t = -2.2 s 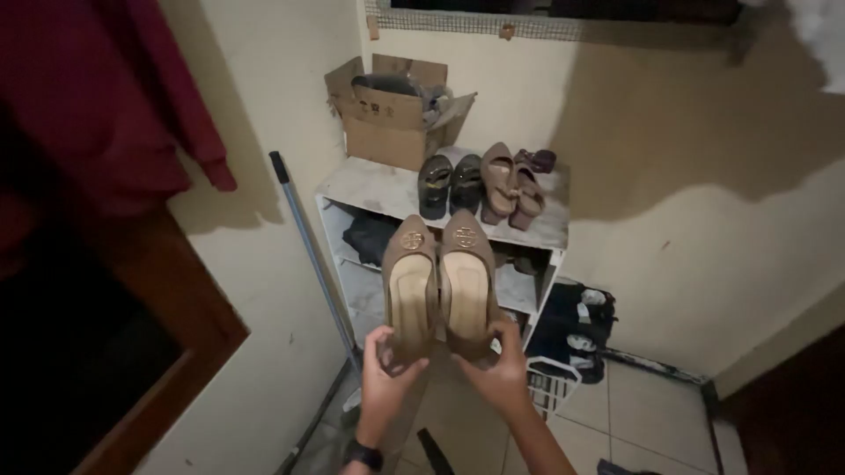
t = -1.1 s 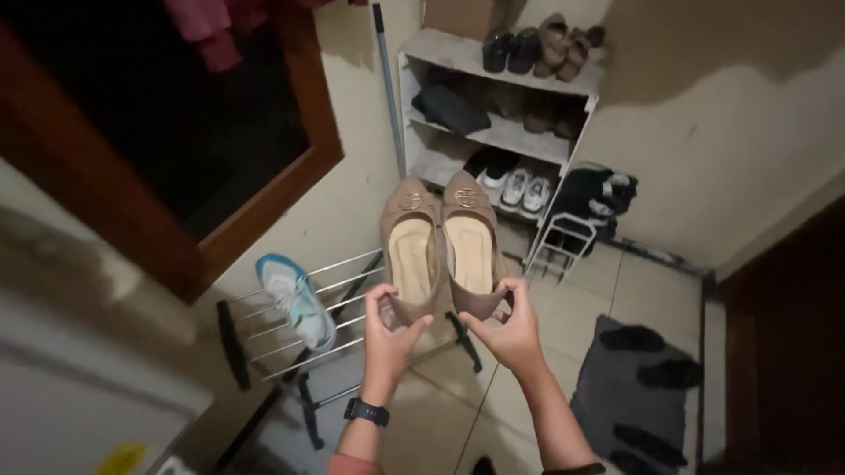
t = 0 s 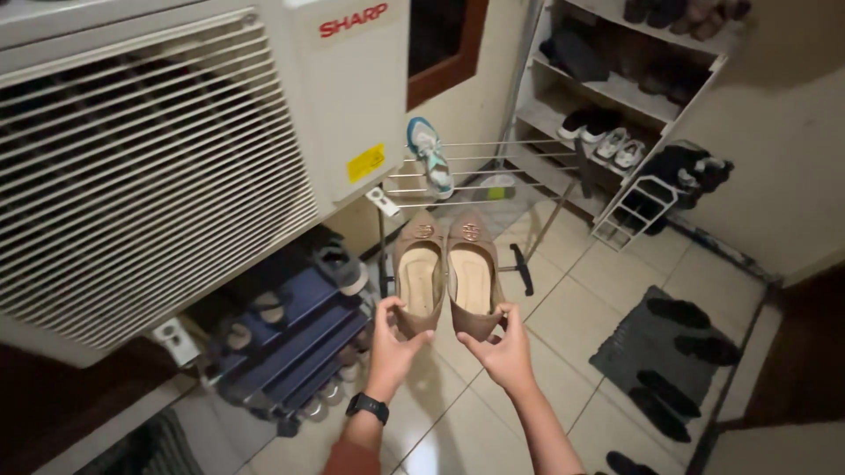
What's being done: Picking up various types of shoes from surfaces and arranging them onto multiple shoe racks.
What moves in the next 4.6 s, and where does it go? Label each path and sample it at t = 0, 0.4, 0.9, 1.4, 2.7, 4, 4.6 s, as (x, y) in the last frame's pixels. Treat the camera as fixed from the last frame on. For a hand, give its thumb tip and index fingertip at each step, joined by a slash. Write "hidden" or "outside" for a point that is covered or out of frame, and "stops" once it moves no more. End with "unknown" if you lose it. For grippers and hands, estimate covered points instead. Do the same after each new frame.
brown pointed flat shoe: (420, 276) (325, 347) (272, 409) (287, 421) (315, 418) (305, 392) (300, 401)
brown pointed flat shoe: (473, 276) (373, 349) (318, 401) (328, 409) (333, 400) (321, 376) (321, 383)
left hand: (433, 337)/(404, 303) (332, 413)/(306, 379) outside/(257, 446) outside/(286, 465) (336, 441)/(323, 431) (318, 399)/(292, 392) (344, 414)/(343, 407)
right hand: (462, 334)/(495, 310) (368, 411)/(406, 389) (321, 464)/(352, 439) (342, 466)/(357, 432) (356, 419)/(355, 409) (332, 382)/(333, 361) (368, 381)/(368, 375)

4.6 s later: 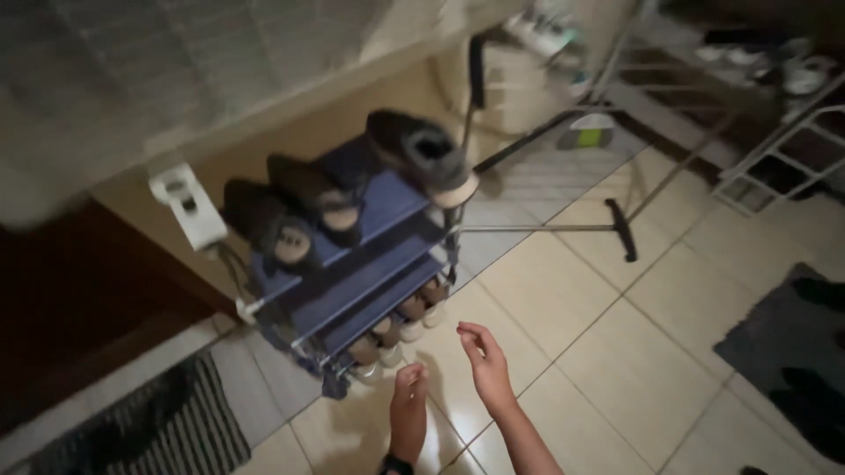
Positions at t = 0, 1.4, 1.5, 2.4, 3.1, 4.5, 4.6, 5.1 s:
white and teal running shoe: (554, 37) (554, 37) (554, 37) (554, 37) (566, 25) outside outside (743, 80)
left hand: (423, 376)/(419, 367) outside outside/(839, 37) outside/(638, 2) (580, 59)/(569, 64) outside outside (748, 158)/(701, 146)
right hand: (465, 335)/(461, 327) outside outside outside (598, 65)/(595, 35) outside outside outside

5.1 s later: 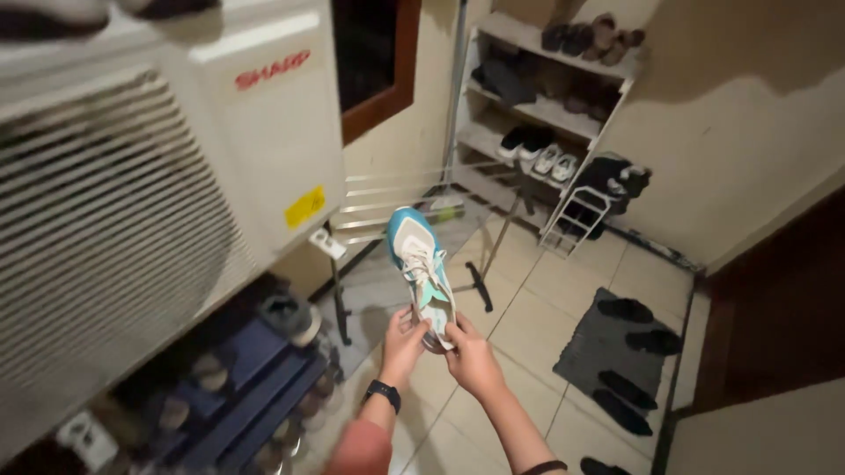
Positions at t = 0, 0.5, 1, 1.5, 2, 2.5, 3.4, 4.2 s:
white and teal running shoe: (422, 276) (393, 364) (348, 416) (340, 393) (331, 378) (333, 367) (323, 364) (323, 364)
left hand: (426, 320)/(415, 307) (399, 406)/(393, 397) (353, 461)/(355, 440) (345, 437)/(332, 403) (350, 413)/(327, 387) (341, 394)/(320, 370) (321, 420)/(315, 404) (249, 375)/(255, 346)
right hand: (450, 350)/(446, 333) (410, 440)/(414, 421) (370, 464)/(362, 442) (369, 423)/(360, 410) (346, 395)/(340, 383) (337, 377)/(333, 360) (346, 388)/(354, 377) (292, 355)/(302, 340)

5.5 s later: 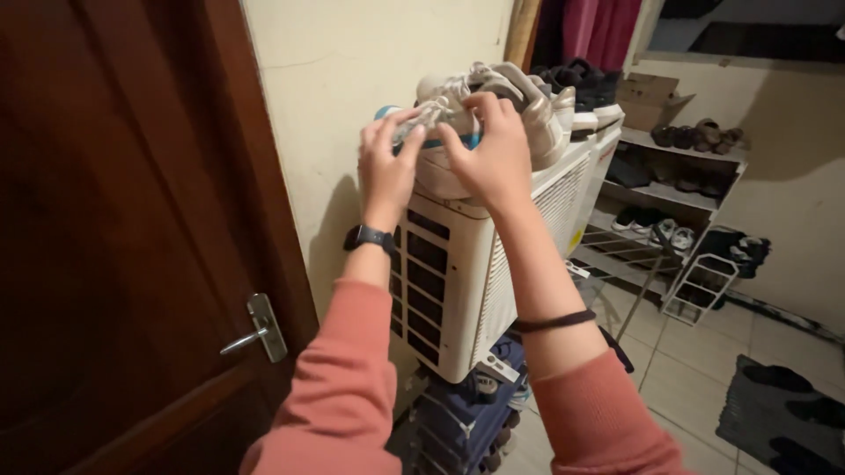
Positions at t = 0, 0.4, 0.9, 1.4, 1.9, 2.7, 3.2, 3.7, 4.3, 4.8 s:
white and teal running shoe: (429, 148) (440, 144) (419, 134) (360, 127) (358, 164) (636, 245) (679, 290) (657, 302) (610, 357) (573, 397)
left hand: (419, 130)/(415, 112) (447, 135)/(441, 121) (402, 123)/(400, 120) (329, 117)/(291, 102) (316, 149)/(281, 146) (597, 229)/(528, 206) (645, 279)/(586, 256) (629, 283)/(593, 271) (619, 341)/(601, 364) (575, 403)/(577, 408)
right hand: (442, 127)/(467, 103) (465, 115)/(462, 109) (409, 153)/(426, 104) (384, 131)/(383, 100) (393, 169)/(389, 142) (836, 309)/(784, 261) (827, 326)/(787, 297) (728, 319)/(722, 300) (642, 356)/(638, 341) (599, 402)/(594, 387)

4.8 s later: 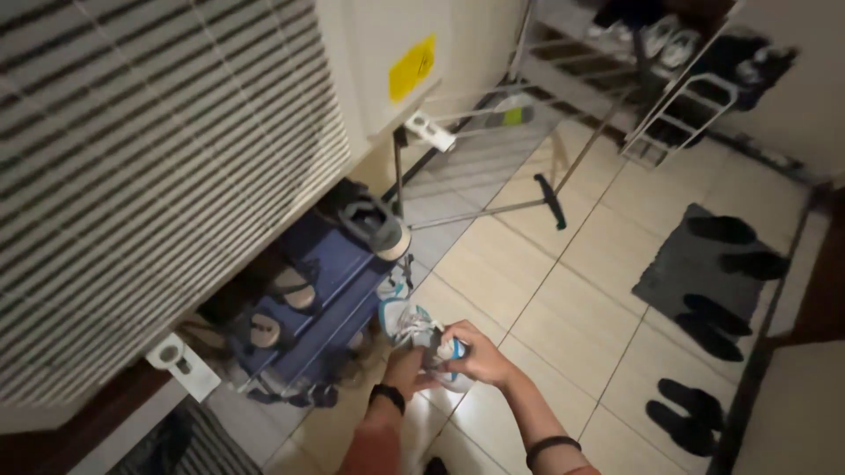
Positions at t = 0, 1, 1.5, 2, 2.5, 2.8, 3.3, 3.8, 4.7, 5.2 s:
white and teal running shoe: (425, 340) (386, 329) (378, 322) (383, 311) (392, 312) stops
left hand: (428, 347)/(434, 348) (382, 331)/(382, 330) (360, 311)/(353, 315) (371, 313)/(372, 312) (405, 348)/(407, 344) (402, 338)/(410, 331) (358, 341)/(372, 315) unknown
right hand: (442, 370)/(442, 346) (394, 343)/(396, 321) (381, 328)/(380, 304) (391, 312)/(395, 300) (453, 332)/(439, 326) (494, 331)/(472, 319) (498, 325)/(461, 301) unknown

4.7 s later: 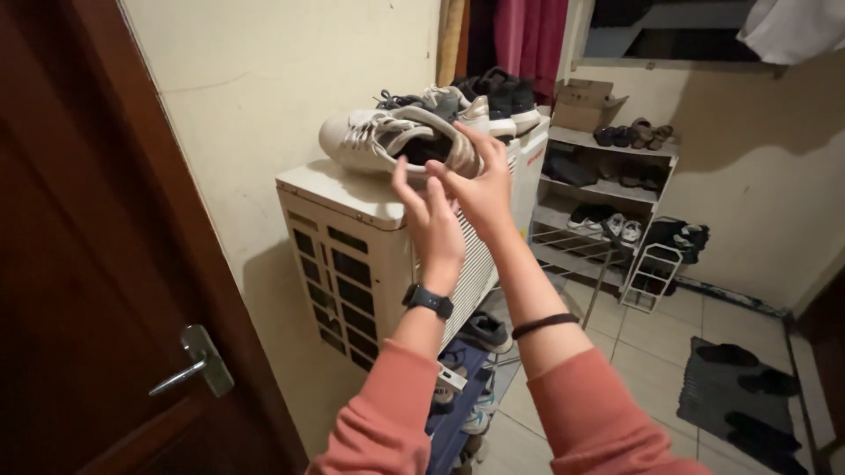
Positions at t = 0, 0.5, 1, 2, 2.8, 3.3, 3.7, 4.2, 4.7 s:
white sneaker with gold heel: (400, 145) (423, 142) (590, 215) (560, 409) (506, 439) (489, 430) (481, 430) (482, 427) (500, 407)
left hand: (432, 179)/(405, 157) (475, 168)/(385, 145) (638, 258)/(541, 216) (568, 397)/(557, 397) (500, 440)/(487, 441) (493, 444)/(475, 436) (485, 439)/(467, 433) (479, 438)/(461, 432) (515, 398)/(510, 394)
right hand: (428, 171)/(455, 124) (497, 176)/(508, 141) (706, 256)/(670, 219) (607, 432)/(598, 418) (530, 454)/(531, 451) (500, 437)/(498, 434) (485, 429)/(482, 428) (496, 417)/(491, 425) (546, 389)/(532, 393)

